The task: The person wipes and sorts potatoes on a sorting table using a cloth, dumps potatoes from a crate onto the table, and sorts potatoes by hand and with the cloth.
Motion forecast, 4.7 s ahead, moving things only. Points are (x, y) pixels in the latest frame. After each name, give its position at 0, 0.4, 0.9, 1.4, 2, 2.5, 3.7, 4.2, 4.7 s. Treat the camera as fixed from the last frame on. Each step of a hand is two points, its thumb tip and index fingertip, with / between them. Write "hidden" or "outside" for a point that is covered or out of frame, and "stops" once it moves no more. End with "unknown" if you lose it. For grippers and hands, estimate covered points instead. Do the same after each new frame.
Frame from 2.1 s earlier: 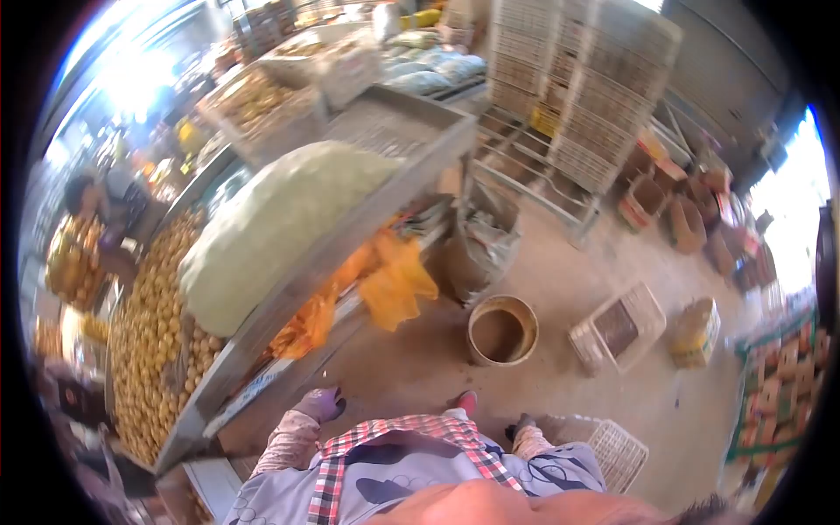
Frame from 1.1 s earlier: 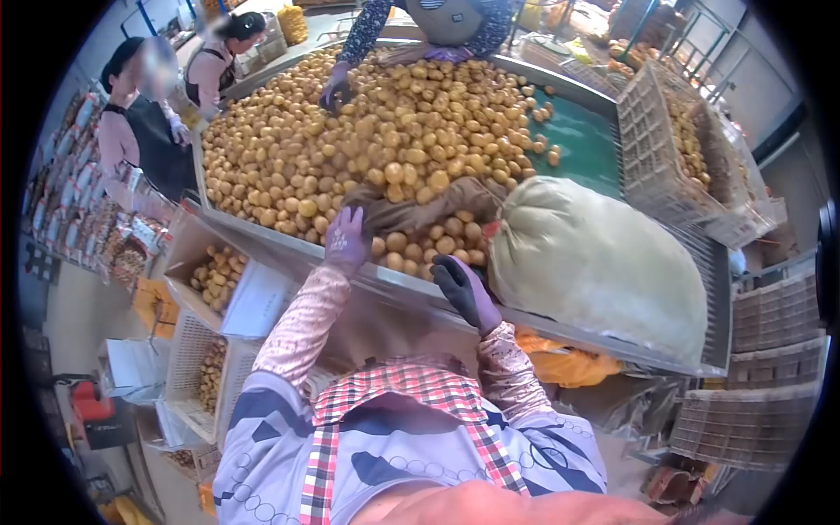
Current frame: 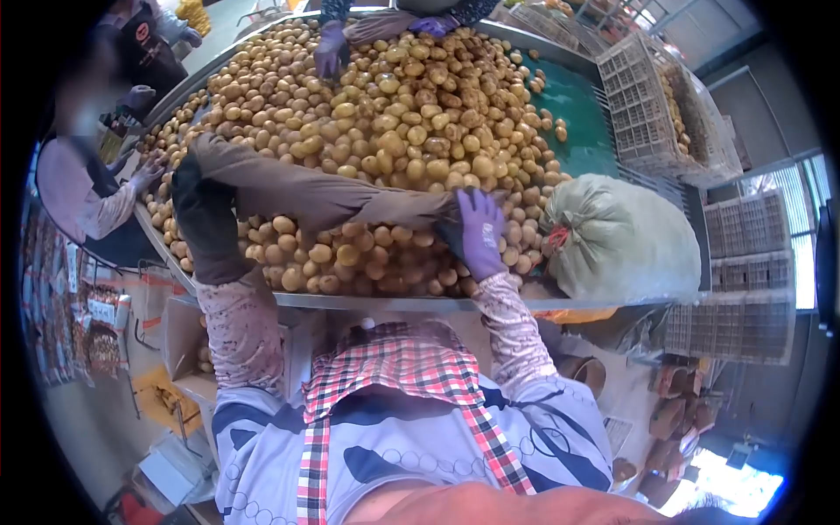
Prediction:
brown wiping cloth: (335, 199) (353, 206) (384, 215) (396, 124) (401, 146) (388, 146) (392, 118) (400, 168) (381, 156)
left hand: (194, 170)/(206, 144) (357, 223)/(344, 196) (337, 191)/(330, 181) (325, 54)/(315, 17) (409, 94)/(394, 73) (388, 139)/(376, 116) (395, 154)/(391, 124) (428, 166)/(419, 135) (423, 191)/(418, 163)
right hand: (445, 225)/(462, 192) (444, 219)/(455, 194) (459, 208)/(450, 190) (511, 33)/(517, 21) (414, 91)/(422, 71) (431, 106)/(432, 95) (444, 101)/(452, 102) (446, 175)/(447, 156) (453, 164)/(452, 147)

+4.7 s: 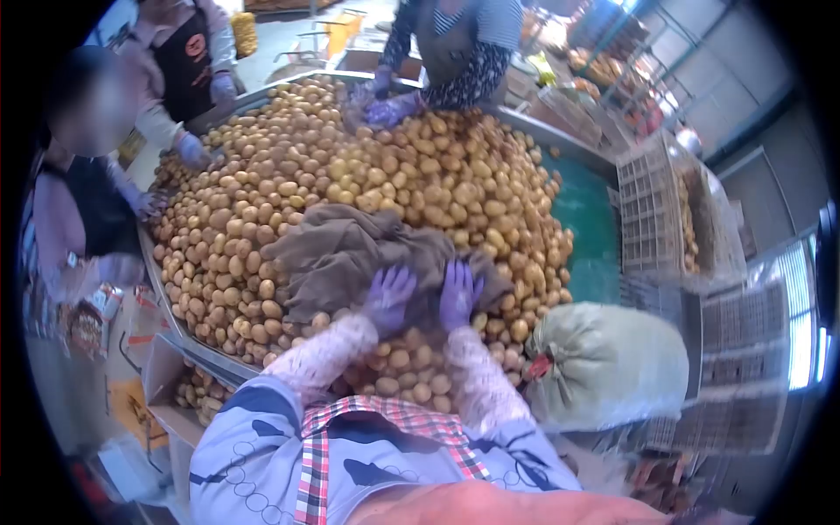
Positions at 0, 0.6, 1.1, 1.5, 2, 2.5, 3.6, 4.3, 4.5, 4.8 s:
brown wiping cloth: (378, 260) (334, 207) (356, 203) (369, 233) (359, 230) (369, 225) (388, 228) (397, 238) (389, 208) (386, 246)
left hand: (414, 305)/(414, 275) (295, 170)/(291, 163) (357, 161)/(343, 150) (356, 220)/(351, 201) (347, 185)/(354, 164) (353, 233)/(345, 202) (358, 243)/(368, 219) (381, 238)/(382, 211) (379, 203)/(376, 189) (363, 255)/(367, 243)
right hand: (449, 279)/(451, 261) (420, 151)/(430, 132) (373, 159)/(369, 148) (401, 218)/(393, 200) (369, 180)/(369, 159) (394, 201)/(398, 197) (414, 230)/(415, 218) (420, 250)/(420, 234) (405, 212)/(411, 201) (398, 257)/(404, 239)

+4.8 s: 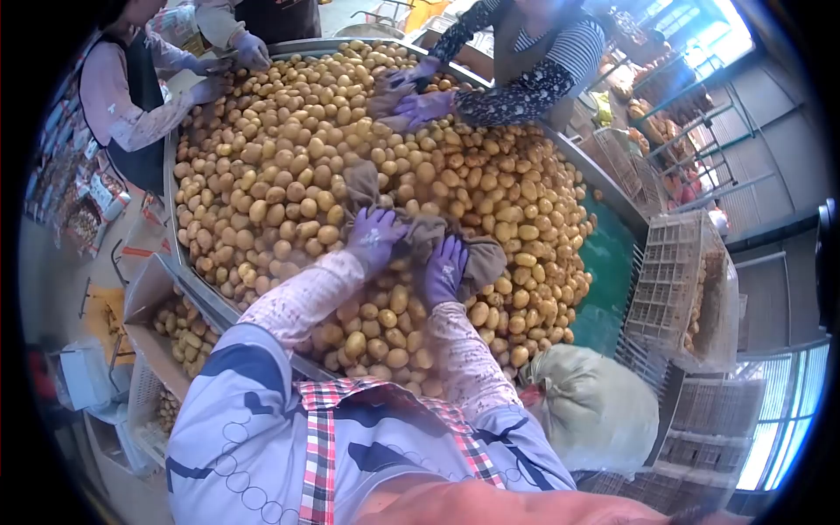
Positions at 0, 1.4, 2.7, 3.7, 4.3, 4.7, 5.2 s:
brown wiping cloth: (420, 236) (421, 273) (436, 247) (432, 251) (432, 250) (427, 250) (423, 258)
pair of potatoes: hidden hidden hidden (410, 226) (388, 200) (375, 184) (244, 290)
left hand: (396, 239)/(403, 228) (394, 288)/(397, 265) (435, 166)/(425, 143) (408, 214)/(408, 210) (417, 164)/(409, 155) (380, 186)/(382, 174) (212, 262)/(248, 252)
right hand: (428, 251)/(438, 235) (447, 282)/(455, 265) (471, 242)/(476, 229) (464, 248)/(471, 233) (464, 248)/(470, 233) (463, 247)/(472, 231) (447, 298)/(451, 286)

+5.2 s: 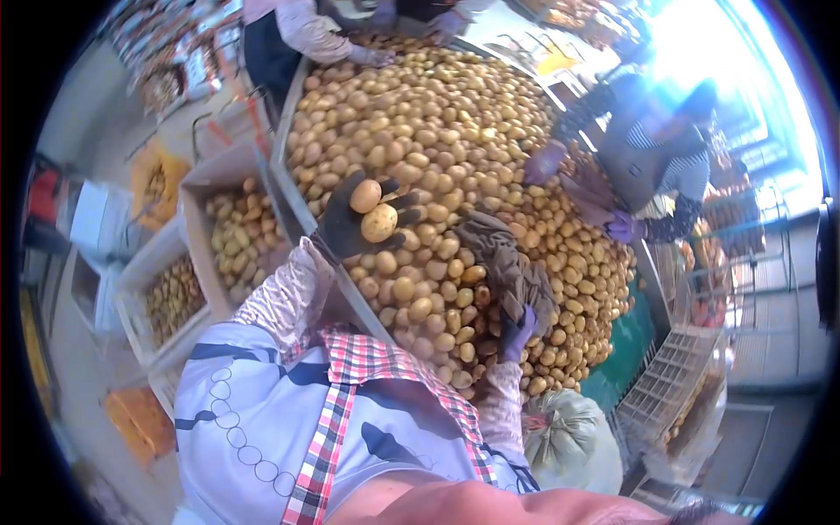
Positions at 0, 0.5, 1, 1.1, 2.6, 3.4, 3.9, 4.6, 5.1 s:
brown wiping cloth: (505, 266) (457, 286) (482, 292) (497, 312) (514, 336) (526, 323) (517, 342) (528, 336) (531, 332)
pair of potatoes: (373, 210) (248, 262) hidden hidden hidden hidden hidden hidden hidden
left hand: (355, 170)/(398, 180) (229, 242)/(253, 242) (343, 233)/(343, 214) (432, 279)/(442, 230) (473, 332)/(497, 305) (524, 295)/(537, 274) (541, 275)/(551, 263) (516, 267)/(515, 263) (575, 288)/(578, 277)
right hand: (512, 308)/(517, 300) (466, 293)/(474, 288) (491, 323)/(497, 308) (525, 355)/(529, 342) (518, 358)/(540, 350) (523, 327)/(547, 329) (533, 367)/(545, 369) (546, 356)/(556, 356) (549, 315)/(556, 312)

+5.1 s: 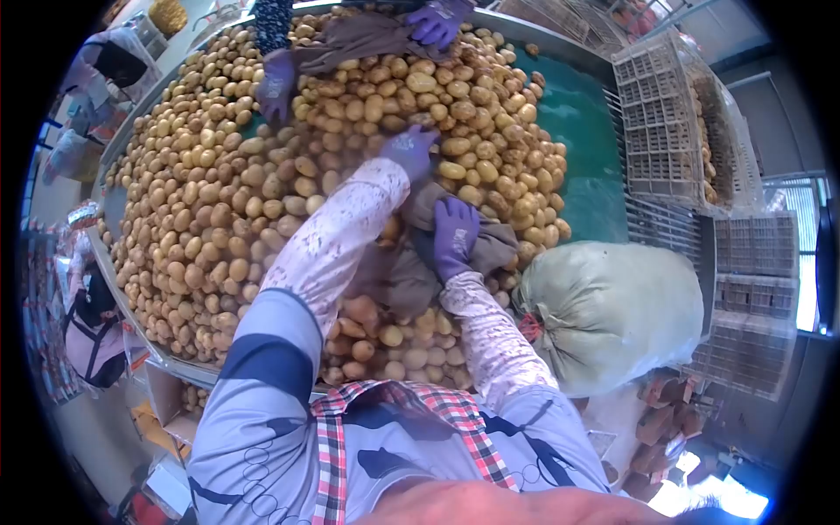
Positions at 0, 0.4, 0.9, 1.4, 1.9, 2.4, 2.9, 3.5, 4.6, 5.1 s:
brown wiping cloth: (427, 256) (430, 278) (421, 287) (447, 306) (411, 289) (414, 287) (413, 293) (415, 251) (296, 170) (323, 162)
handful of potatoes: (329, 215) (348, 195) (320, 216) (383, 246) (308, 286) (195, 424) hidden hidden hidden hidden
left hand: (433, 152)/(428, 135) (365, 195)/(364, 189) (334, 218)/(333, 209) (390, 263)/(390, 249) (332, 313)/(316, 270) (186, 430)/(191, 413) (227, 337)/(219, 324) (351, 161)/(346, 134) (245, 210)/(234, 181) (280, 127)/(278, 128)
right hand: (430, 217)/(434, 204) (437, 284)/(446, 267) (402, 333)/(401, 332) (468, 359)/(463, 352) (449, 267)/(462, 251) (454, 275)/(468, 261) (432, 304)/(444, 287) (418, 251)/(435, 220) (347, 108)/(360, 80) (326, 143)/(328, 121)

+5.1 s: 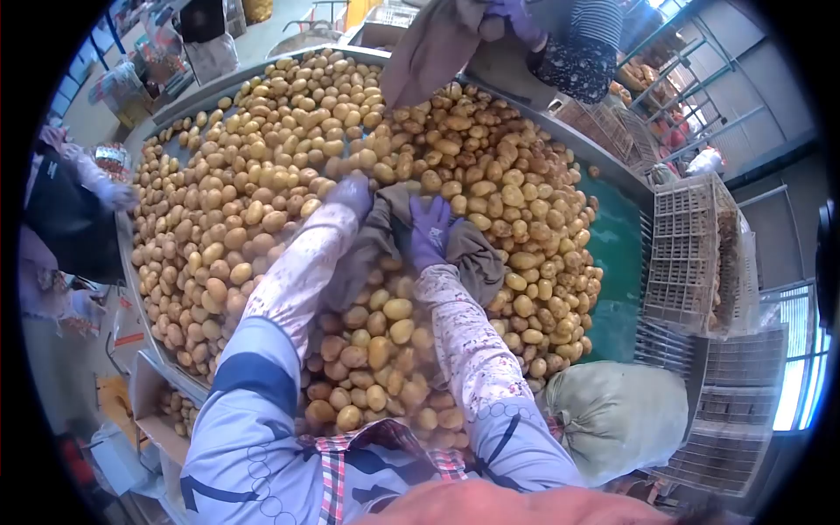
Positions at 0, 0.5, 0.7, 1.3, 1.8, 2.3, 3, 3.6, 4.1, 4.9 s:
brown wiping cloth: (400, 236) (383, 311) (378, 312) (376, 300) (436, 396) (433, 285) (450, 344) (440, 267) (446, 330) (484, 215)
small potato: hidden (240, 346) (223, 414) hidden hidden hidden hidden hidden hidden hidden
left hand: (369, 186)/(364, 184) (248, 340)/(241, 321) (214, 409)/(223, 396) (176, 451)/(173, 442) (395, 385)/(395, 344) (417, 271)/(429, 238) (415, 363)/(421, 346) (420, 269)/(405, 228) (391, 356)/(394, 335) (458, 217)/(473, 182)
right hand: (407, 218)/(416, 198) (426, 359)/(420, 350) (412, 363)/(417, 356) (398, 348)/(410, 327) (462, 419)/(484, 395) (434, 282)/(438, 258) (458, 344)/(465, 335) (450, 267)/(457, 242) (458, 351)/(453, 337) (498, 188)/(500, 173)

